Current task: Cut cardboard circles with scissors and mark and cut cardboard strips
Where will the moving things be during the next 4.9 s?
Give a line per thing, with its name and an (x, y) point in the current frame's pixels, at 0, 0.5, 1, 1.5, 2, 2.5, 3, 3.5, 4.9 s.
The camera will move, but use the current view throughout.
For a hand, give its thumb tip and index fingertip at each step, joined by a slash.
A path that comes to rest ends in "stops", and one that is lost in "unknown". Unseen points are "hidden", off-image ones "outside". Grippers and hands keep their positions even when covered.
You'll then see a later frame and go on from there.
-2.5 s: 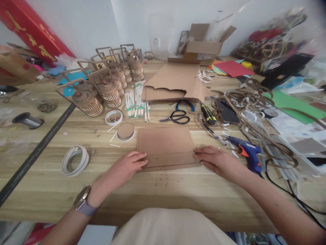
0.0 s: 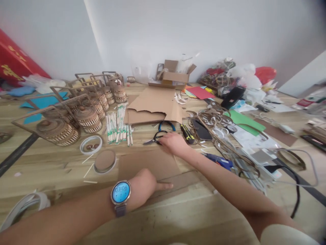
black and clear pen: (187, 147) (187, 147) (192, 151) (203, 179) (186, 182) (205, 189) (196, 208) (192, 196) (190, 198)
left hand: (160, 195)/(166, 187) (142, 193)/(166, 188) (153, 197)/(166, 185) (144, 184)/(169, 187) (145, 185)/(168, 186) (143, 189)/(173, 192) (133, 192)/(173, 196) (138, 192)/(174, 192) (136, 193)/(153, 191)
right hand: (162, 143)/(161, 144) (201, 144)/(202, 147) (200, 156)/(195, 158) (193, 174)/(194, 171) (178, 186)/(177, 184) (196, 182)/(185, 173) (176, 201)/(172, 202) (177, 187)/(174, 181) (175, 188)/(172, 185)

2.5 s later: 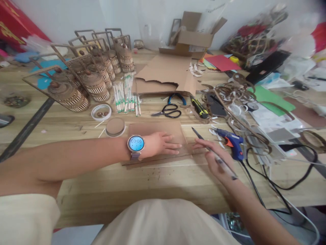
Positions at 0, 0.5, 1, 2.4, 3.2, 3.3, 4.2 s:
black and clear pen: (214, 154) (201, 168) (198, 160) (194, 161) (235, 159) (222, 165) (189, 165)
left hand: (150, 153)/(177, 158) (141, 154)/(177, 161) (146, 155)/(178, 158) (144, 154)/(160, 155) (152, 151)/(161, 159) (151, 151)/(161, 158) unknown
right hand: (204, 149)/(192, 142) (180, 163)/(177, 163) (183, 153)/(180, 149) (180, 154)/(178, 152) (201, 148)/(194, 144) (193, 156)/(187, 155) (171, 161)/(168, 162)

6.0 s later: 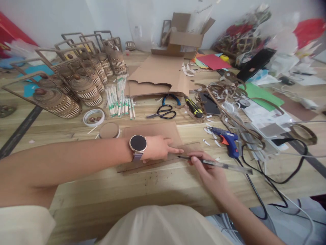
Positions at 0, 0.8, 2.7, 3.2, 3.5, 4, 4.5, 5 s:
black and clear pen: (215, 164) (208, 162) (146, 182) (145, 183) (146, 182) (175, 174) (168, 173) (201, 163)
right hand: (191, 156)/(186, 157) (188, 157)/(185, 159) (131, 176)/(127, 179) (130, 176)/(128, 180) (132, 176)/(128, 179) (156, 168)/(157, 173) (151, 168)/(151, 173) (185, 154)/(181, 151)

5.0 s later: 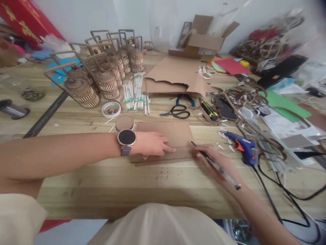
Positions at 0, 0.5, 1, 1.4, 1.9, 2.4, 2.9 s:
black and clear pen: (216, 165) (218, 162) (197, 165) (206, 161) (211, 171) (186, 166) (244, 169)
left hand: (146, 155)/(154, 160) (148, 149)/(180, 158) (149, 151)/(180, 159) stops
right hand: (199, 154)/(194, 151) (201, 151)/(198, 149) (179, 162)/(176, 162) (190, 158)/(186, 160) (188, 162)/(185, 162) (170, 162)/(167, 164) (219, 154)/(212, 151)

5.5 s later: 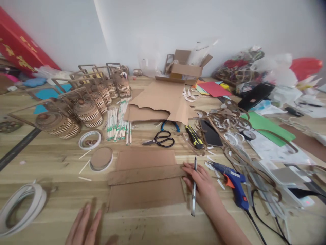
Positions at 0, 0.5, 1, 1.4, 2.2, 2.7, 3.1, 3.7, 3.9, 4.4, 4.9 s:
long cardboard strip: (149, 174) (149, 175) (150, 174) (151, 171) (150, 170) (149, 169) (151, 173) (151, 171) (152, 171) (151, 170) (150, 159)
black and clear pen: (194, 186) (194, 187) (190, 183) (195, 189) (187, 179) (186, 176) (188, 181) (187, 186) (188, 184) (188, 180) (158, 165)
right hand: (185, 176)/(181, 170) (187, 177)/(181, 172) (186, 176)/(177, 168) (186, 180)/(179, 170) (182, 174)/(176, 165) (181, 170)/(176, 166) (183, 177)/(178, 173) (179, 189)/(174, 174) (180, 186)/(174, 172) (180, 176)/(174, 168) (170, 163)/(165, 163)

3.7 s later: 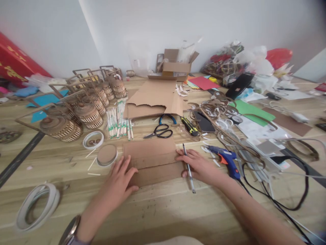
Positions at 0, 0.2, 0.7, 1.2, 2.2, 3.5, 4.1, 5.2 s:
long cardboard strip: (155, 161) (155, 161) (155, 160) (153, 151) (151, 150) stops
black and clear pen: (188, 168) (189, 166) (188, 163) (161, 154) (153, 151) (148, 151) (153, 150) (153, 150)
tape roll topped with cardboard circle: (107, 155) (107, 155) (107, 155) (107, 155) (107, 155) (107, 154) (104, 156) (99, 159)
left hand: (132, 184)/(135, 173) (133, 184)/(134, 173) (136, 183)/(136, 171) (133, 191)/(139, 174) (132, 190)/(140, 174) (111, 161)/(107, 156) (105, 161)/(102, 159) (134, 185)/(138, 176)
right hand: (182, 174)/(176, 161) (182, 171)/(176, 159) (181, 162)/(176, 156) (171, 152)/(167, 152) (165, 147)/(165, 147) (160, 153)/(158, 150) (170, 163)/(167, 157) (189, 124)/(191, 123)

